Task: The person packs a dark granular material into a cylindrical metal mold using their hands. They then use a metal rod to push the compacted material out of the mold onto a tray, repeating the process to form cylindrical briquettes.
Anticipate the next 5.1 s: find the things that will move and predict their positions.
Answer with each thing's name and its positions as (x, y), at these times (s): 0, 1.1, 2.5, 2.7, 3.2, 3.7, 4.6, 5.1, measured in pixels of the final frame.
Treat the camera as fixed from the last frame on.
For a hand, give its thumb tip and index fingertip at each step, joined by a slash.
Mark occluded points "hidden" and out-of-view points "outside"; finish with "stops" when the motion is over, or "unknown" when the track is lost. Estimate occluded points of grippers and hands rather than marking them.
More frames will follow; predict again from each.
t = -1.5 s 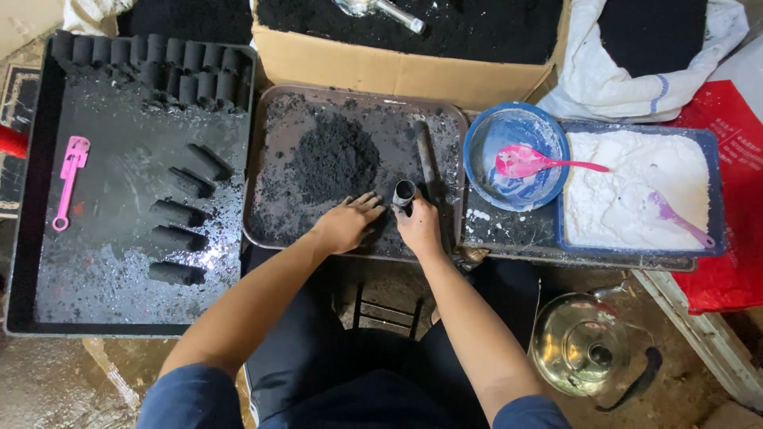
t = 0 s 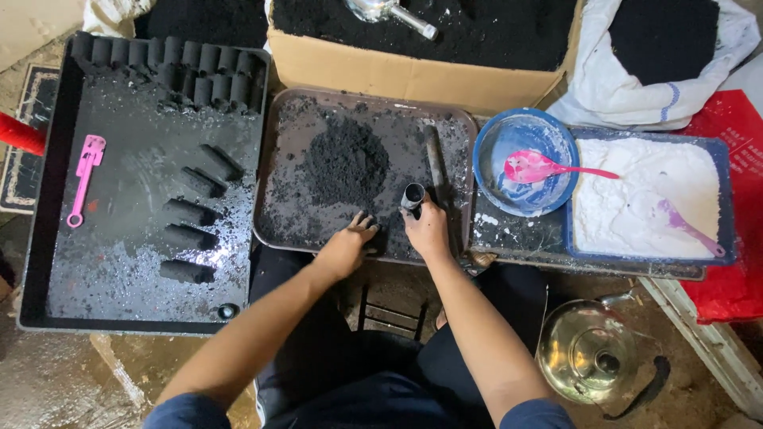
left hand: (365, 247)/(376, 231) (387, 173)/(406, 171) (410, 182)/(411, 189) (409, 179)/(412, 184) (416, 190)/(422, 186) (388, 238)/(398, 202) (364, 199)/(318, 159) (342, 192)/(329, 173)

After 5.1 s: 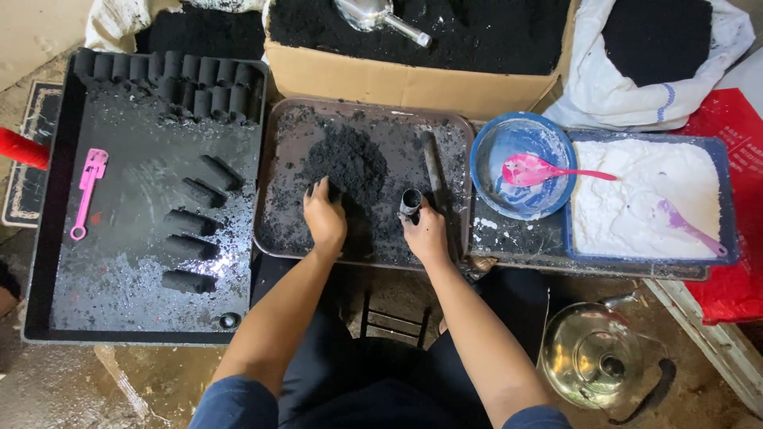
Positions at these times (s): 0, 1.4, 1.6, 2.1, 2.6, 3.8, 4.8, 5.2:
left hand: (339, 198)/(326, 179) (388, 186)/(393, 188) (395, 184)/(398, 187) (403, 189)/(410, 191) (406, 185)/(409, 184) (410, 192)/(419, 188) (362, 237)/(373, 207) (363, 235)/(373, 225)

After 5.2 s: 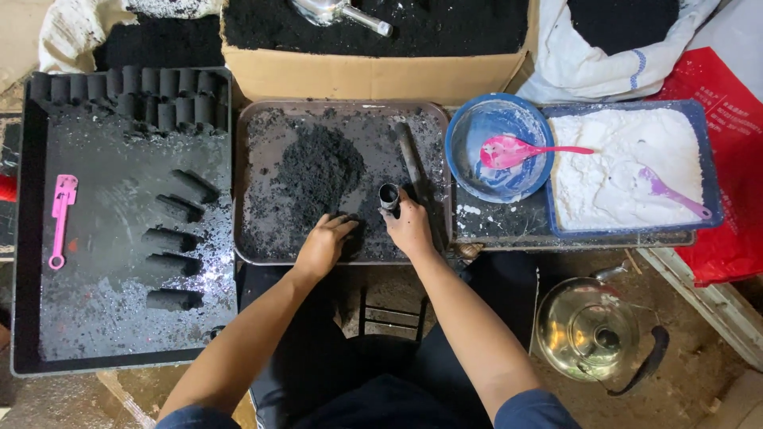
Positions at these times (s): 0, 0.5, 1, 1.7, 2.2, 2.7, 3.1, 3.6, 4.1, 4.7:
left hand: (346, 236)/(356, 224) (346, 187)/(353, 179) (378, 187)/(393, 187) (383, 189)/(397, 191) (381, 195)/(404, 189) (325, 204)/(288, 184) (358, 244)/(325, 204) (331, 243)/(333, 218) (328, 205)/(333, 191) (371, 184)/(381, 185)

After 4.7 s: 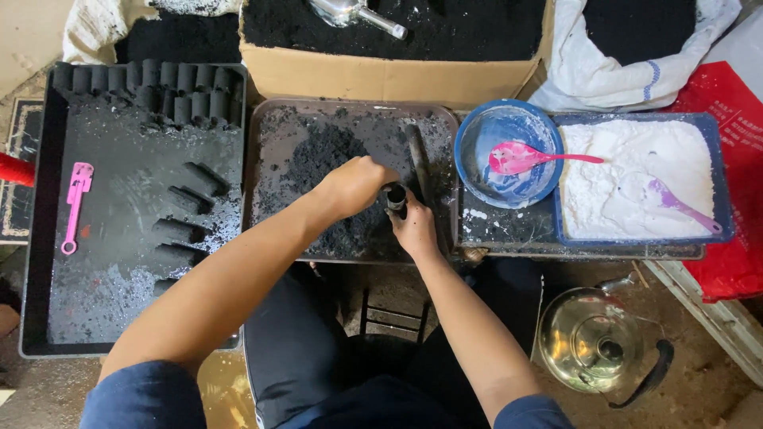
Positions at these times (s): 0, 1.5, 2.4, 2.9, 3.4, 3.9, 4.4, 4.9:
left hand: (379, 183)/(388, 185) (392, 192)/(407, 182) (352, 230)/(320, 199) (349, 237)/(347, 203) (332, 215)/(342, 201) (362, 190)/(383, 179) (383, 180)/(385, 186) (384, 184)/(378, 195)

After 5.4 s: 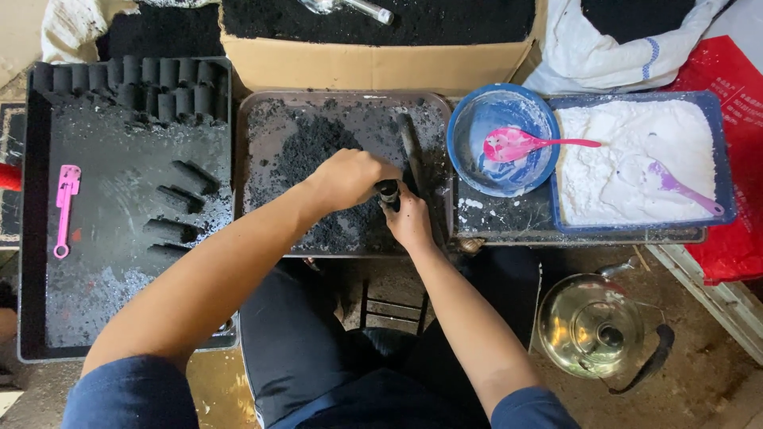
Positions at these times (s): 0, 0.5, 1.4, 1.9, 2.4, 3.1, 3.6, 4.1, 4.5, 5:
left hand: (381, 182)/(380, 185) (358, 201)/(373, 173) (346, 222)/(356, 215) (355, 180)/(363, 171) (367, 174)/(390, 172) (382, 182)/(387, 188) (376, 178)/(373, 180) (381, 186)/(392, 168) (382, 181)/(394, 178) (377, 215)/(381, 176)

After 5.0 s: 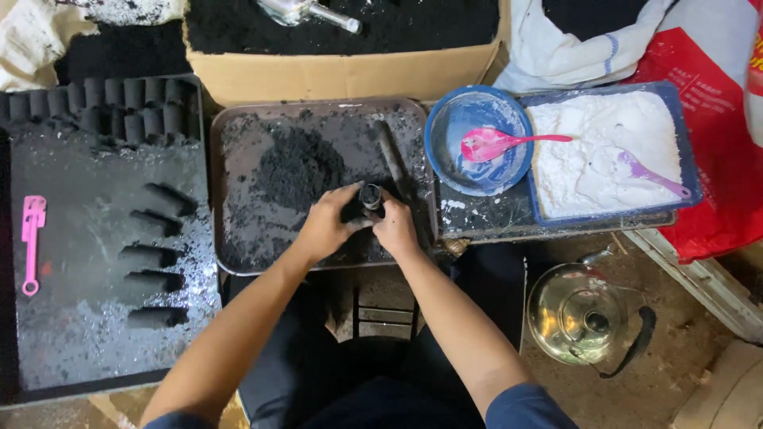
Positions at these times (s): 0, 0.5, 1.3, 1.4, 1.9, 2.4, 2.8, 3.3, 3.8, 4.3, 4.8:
cylindrical metal mold: (371, 200) (370, 200) (365, 205) (365, 204) (365, 203) (355, 205) (359, 206) (367, 204) stops
right hand: (366, 211)/(373, 190) (372, 215)/(374, 192) (360, 194)/(376, 183) (354, 199)/(369, 186) (369, 204)/(383, 178) (364, 194)/(374, 188) (364, 192)/(375, 186) (376, 196)/(389, 189) (377, 194)/(387, 180) (380, 192)/(390, 187) (373, 187)/(384, 181)

